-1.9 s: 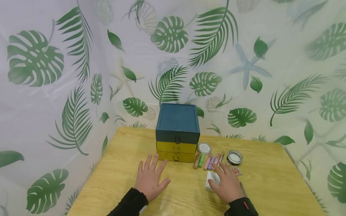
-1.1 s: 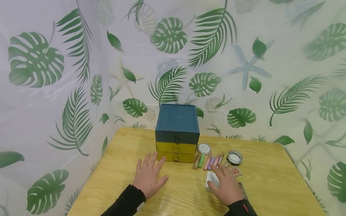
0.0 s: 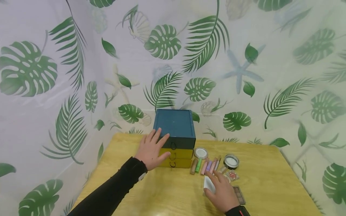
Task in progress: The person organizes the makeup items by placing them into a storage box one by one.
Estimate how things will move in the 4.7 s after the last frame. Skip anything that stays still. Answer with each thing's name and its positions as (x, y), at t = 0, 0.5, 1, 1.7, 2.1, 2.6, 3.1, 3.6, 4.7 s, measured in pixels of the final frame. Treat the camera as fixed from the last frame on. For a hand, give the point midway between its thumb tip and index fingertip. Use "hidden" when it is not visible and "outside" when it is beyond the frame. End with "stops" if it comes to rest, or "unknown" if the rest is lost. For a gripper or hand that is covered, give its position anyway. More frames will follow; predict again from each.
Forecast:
right hand: (208, 173) (207, 173) (203, 173) (200, 174) (193, 163) (183, 150) (177, 149) (178, 149) (178, 155)

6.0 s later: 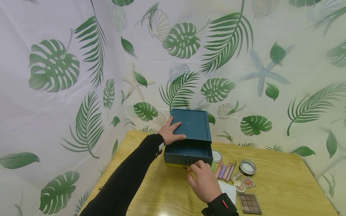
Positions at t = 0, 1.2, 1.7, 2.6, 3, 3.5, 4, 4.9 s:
white square box: (227, 193) (227, 193) (227, 193) (227, 193) (227, 193) (227, 193) (222, 193) (224, 181)
right hand: (191, 167) (193, 179) (193, 182) (197, 180) (212, 183) (219, 183) (218, 184) (222, 175)

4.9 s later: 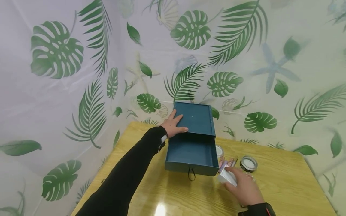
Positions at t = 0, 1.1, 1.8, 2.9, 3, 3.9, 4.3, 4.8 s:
white square box: (228, 177) (204, 138) (181, 151) (176, 146) (176, 146) (179, 146) stops
right hand: (225, 170) (203, 137) (184, 148) (179, 140) (179, 141) (197, 136) (216, 131) (222, 141)

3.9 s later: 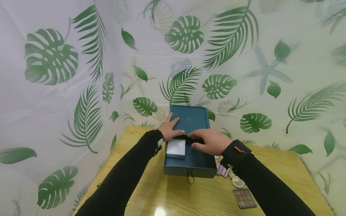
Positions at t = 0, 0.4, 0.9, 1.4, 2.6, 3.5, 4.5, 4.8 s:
round silver-white compact: (216, 153) (216, 153) (216, 153) (216, 153) hidden (223, 143) (212, 141) (203, 148)
right hand: (193, 138) (211, 133) (219, 142) (217, 145) (214, 148) (221, 139) (211, 139) (204, 147)

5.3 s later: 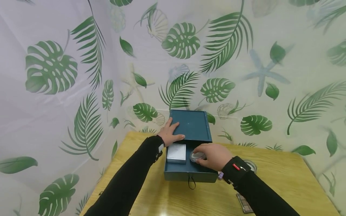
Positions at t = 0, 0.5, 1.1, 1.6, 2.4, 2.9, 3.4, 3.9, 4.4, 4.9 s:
round silver-white compact: (198, 157) (196, 154) (195, 151) stops
black powder jar with clear lid: (249, 167) (249, 167) (249, 167) (249, 167) (249, 167) (247, 167) (249, 168) (251, 169) (243, 152) (228, 144)
right hand: (198, 154) (198, 151) (199, 148) (215, 142) (242, 155) (245, 162) (246, 163) (248, 162) (242, 147) (228, 139)

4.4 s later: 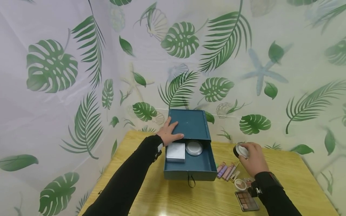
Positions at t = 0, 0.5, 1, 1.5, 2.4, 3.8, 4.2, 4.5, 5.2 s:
black powder jar with clear lid: (242, 151) (227, 143) (209, 148) (199, 158) (201, 155) stops
right hand: (241, 146) (227, 138) (210, 146) (200, 155) (202, 153) (197, 176) (195, 183) (194, 181) (194, 179)

